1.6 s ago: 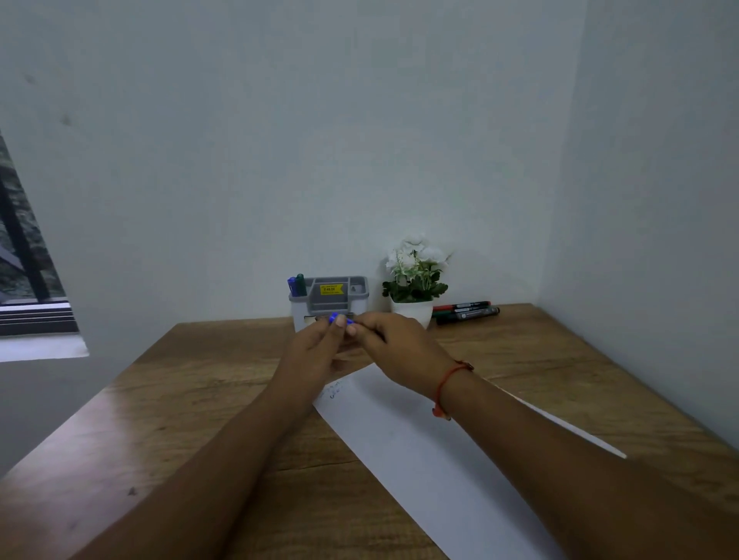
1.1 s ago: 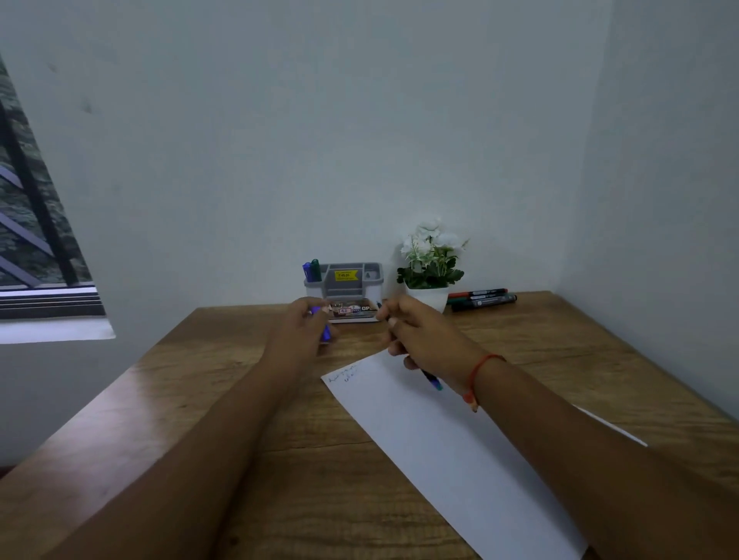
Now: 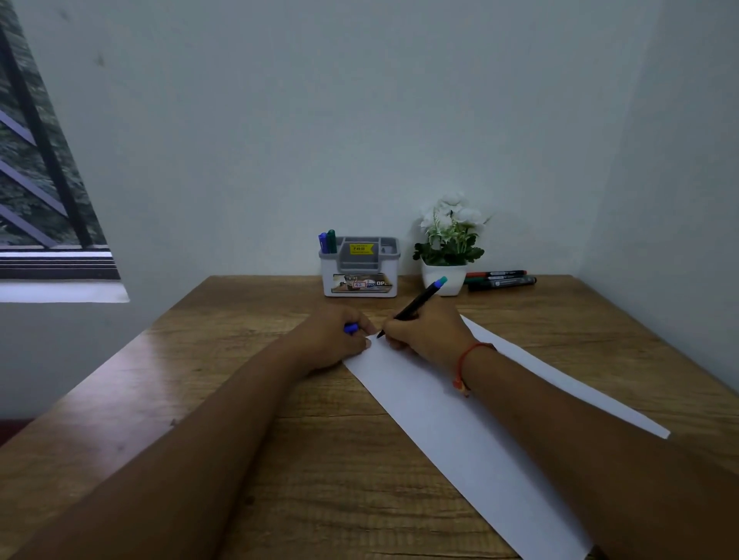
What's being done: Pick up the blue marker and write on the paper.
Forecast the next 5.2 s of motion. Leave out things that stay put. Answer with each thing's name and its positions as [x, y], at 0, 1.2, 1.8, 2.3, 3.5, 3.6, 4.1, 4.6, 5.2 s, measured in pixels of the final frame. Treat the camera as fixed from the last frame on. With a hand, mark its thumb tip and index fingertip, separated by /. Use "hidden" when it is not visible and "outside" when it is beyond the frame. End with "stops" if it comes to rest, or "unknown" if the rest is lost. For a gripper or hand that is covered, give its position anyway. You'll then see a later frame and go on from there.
blue marker: [416, 305] [426, 297] [421, 304] [423, 302] [427, 300] [428, 299] stops
right hand: [388, 326]/[392, 331] [395, 312]/[398, 327] [394, 322]/[400, 329] [396, 321]/[401, 326] [400, 318]/[405, 329] [403, 319]/[406, 329] [407, 317]/[412, 327] stops

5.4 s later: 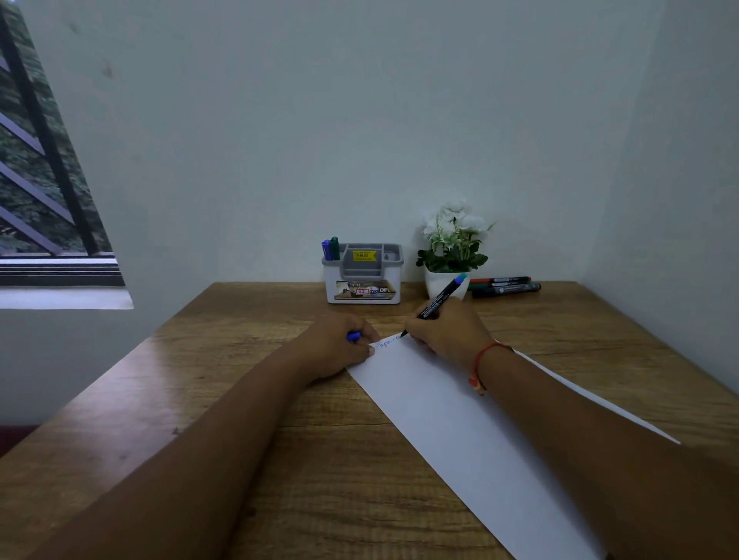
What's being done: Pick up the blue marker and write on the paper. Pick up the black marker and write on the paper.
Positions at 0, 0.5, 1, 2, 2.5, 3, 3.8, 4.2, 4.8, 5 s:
blue marker: [436, 303] [436, 302] [442, 300] [401, 305] [406, 299] [362, 245] [388, 256] stops
blue marker cap: [353, 336] [354, 337] [346, 315] [351, 299] [367, 296] [336, 241] [387, 245] stops
black marker: [506, 289] [506, 289] [506, 289] [506, 289] [506, 289] [506, 289] [506, 289] [506, 289] [492, 294] [495, 300]
left hand: [372, 347]/[379, 336] [372, 347]/[380, 335] [361, 311]/[369, 309] [345, 284]/[358, 295] [358, 282]/[367, 287] [336, 227]/[321, 229] [391, 253]/[383, 230] [365, 317]/[366, 309] [381, 326]/[376, 326] [385, 327]/[380, 328]
right hand: [412, 321]/[415, 329] [412, 322]/[418, 333] [417, 308]/[408, 308] [391, 300]/[384, 292] [395, 294]/[398, 304] [436, 272]/[435, 290] [414, 301]/[423, 310] [440, 295]/[450, 296] [487, 297]/[488, 285] [486, 305]/[489, 294]

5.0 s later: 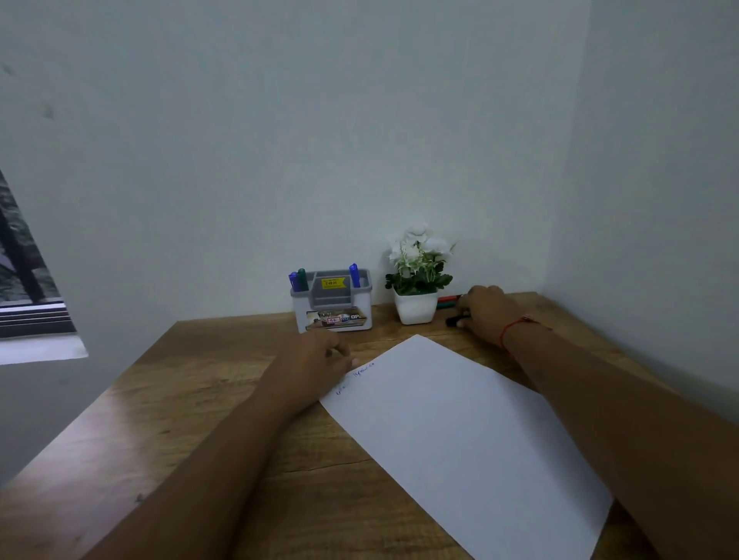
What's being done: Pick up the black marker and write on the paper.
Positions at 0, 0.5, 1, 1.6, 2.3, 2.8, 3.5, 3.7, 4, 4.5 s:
black marker: [464, 316] [418, 291] [395, 333] [431, 355] [413, 324] [410, 333] [413, 333] stops
black marker cap: [454, 320] [392, 283] [372, 327] [352, 333] [355, 356] stops
left hand: [358, 357]/[353, 358] [361, 320]/[363, 313] [370, 323]/[377, 323] [351, 338]/[356, 324] [357, 359]/[359, 349] stops
right hand: [455, 323]/[457, 312] [397, 293]/[399, 301] [374, 329]/[366, 330] [401, 330]/[398, 331] [392, 341]/[393, 347] [389, 350]/[395, 355] [392, 349]/[398, 356] stops

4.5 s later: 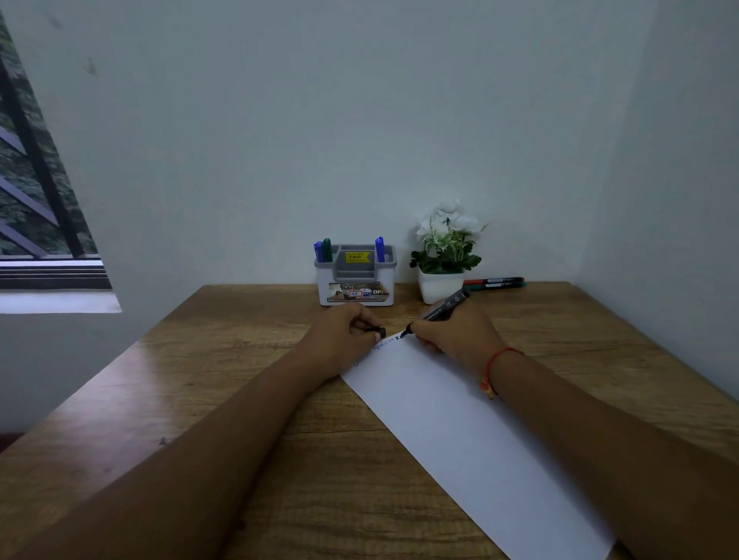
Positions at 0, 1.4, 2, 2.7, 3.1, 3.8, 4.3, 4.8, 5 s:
black marker: [440, 311] [445, 309] [448, 308] [452, 306] [451, 306] [454, 305] [446, 289] [439, 292] [427, 297]
black marker cap: [376, 330] [377, 332] [377, 332] [378, 331] [377, 331] [377, 332] [375, 309] [380, 305] [388, 306]
left hand: [376, 333]/[380, 325] [376, 334]/[379, 324] [376, 336]/[380, 324] [376, 335]/[380, 324] [376, 335]/[381, 324] [376, 336]/[381, 324] [368, 309]/[372, 302] [372, 300]/[382, 303] [377, 300]/[387, 304]
right hand: [416, 326]/[422, 335] [421, 324]/[431, 333] [424, 326]/[429, 334] [429, 323]/[433, 336] [429, 323]/[434, 336] [433, 323]/[437, 336] [432, 281]/[420, 292] [429, 278]/[412, 292] [420, 282]/[409, 295]

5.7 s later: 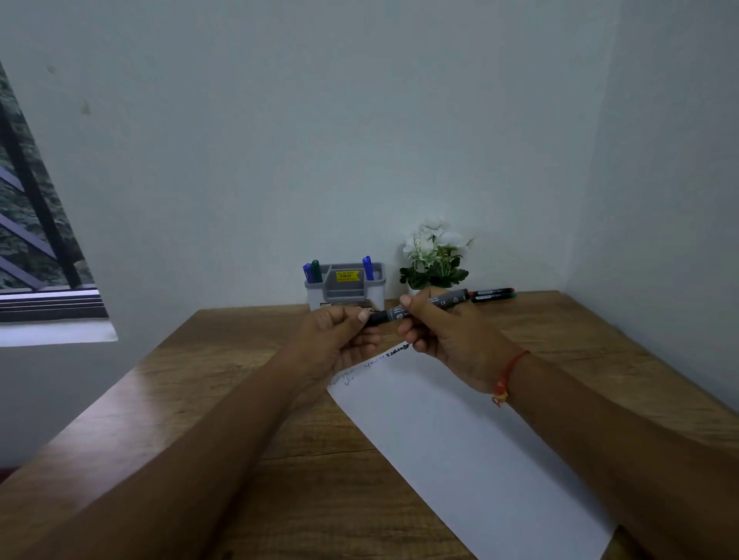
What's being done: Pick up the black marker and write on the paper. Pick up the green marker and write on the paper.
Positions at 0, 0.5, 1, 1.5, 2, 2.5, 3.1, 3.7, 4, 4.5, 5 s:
black marker: [418, 307] [383, 274] [330, 225] [336, 247] [337, 262] stops
black marker cap: [376, 318] [352, 286] [308, 217] [322, 225] [329, 251] stops
green marker: [485, 298] [485, 298] [485, 298] [485, 298] [485, 298] [485, 298] [485, 298] [479, 311] [469, 295] [399, 316] [393, 324]
green marker cap: [463, 300] [463, 300] [463, 300] [463, 300] [463, 300] [463, 300] [463, 300] [463, 313] [452, 289] [376, 307] [373, 316]
left hand: [366, 316]/[376, 320] [343, 294]/[341, 285] [315, 218]/[310, 209] [327, 228]/[325, 224] [348, 258]/[333, 242] [362, 339]/[355, 328] [363, 341]/[353, 328] [369, 341]/[359, 323] [371, 335]/[362, 318] [364, 299]/[382, 309] [359, 299]/[372, 304]
right hand: [402, 297]/[401, 312] [433, 280]/[420, 301] [398, 317]/[407, 325] [396, 323]/[406, 323] [396, 325]/[405, 323] [403, 318]/[417, 318] [465, 312]/[471, 299] [472, 313]/[475, 309] [462, 298]/[464, 294] [386, 313]/[384, 333] [391, 319]/[389, 341]

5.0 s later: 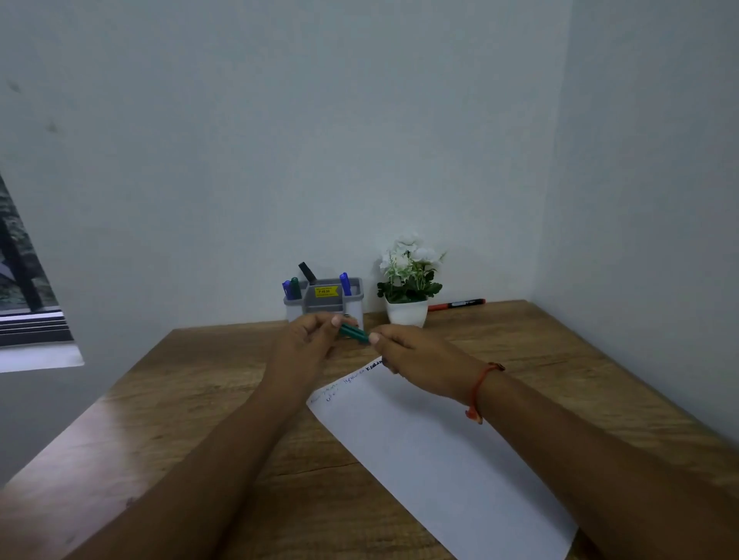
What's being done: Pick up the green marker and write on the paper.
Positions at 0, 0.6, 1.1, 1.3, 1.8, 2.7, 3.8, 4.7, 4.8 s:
green marker: [372, 339] [427, 312] [422, 320] [421, 320] [419, 320] [421, 320] [426, 322] stops
green marker cap: [352, 333] [346, 361] [343, 354] [337, 359] [328, 366] [328, 367] [325, 366] [331, 377] [331, 377]
left hand: [339, 316]/[351, 320] [360, 356]/[358, 348] [356, 355]/[351, 346] [352, 359]/[352, 350] [344, 366]/[345, 356] [341, 368]/[343, 360] [338, 370]/[342, 358] [360, 381]/[361, 367] [360, 381]/[361, 368]
right hand: [370, 334]/[368, 356] [408, 320]/[405, 340] [400, 340]/[403, 353] [397, 340]/[399, 352] [398, 340]/[403, 358] [399, 339]/[404, 356] [405, 341]/[408, 353] stops

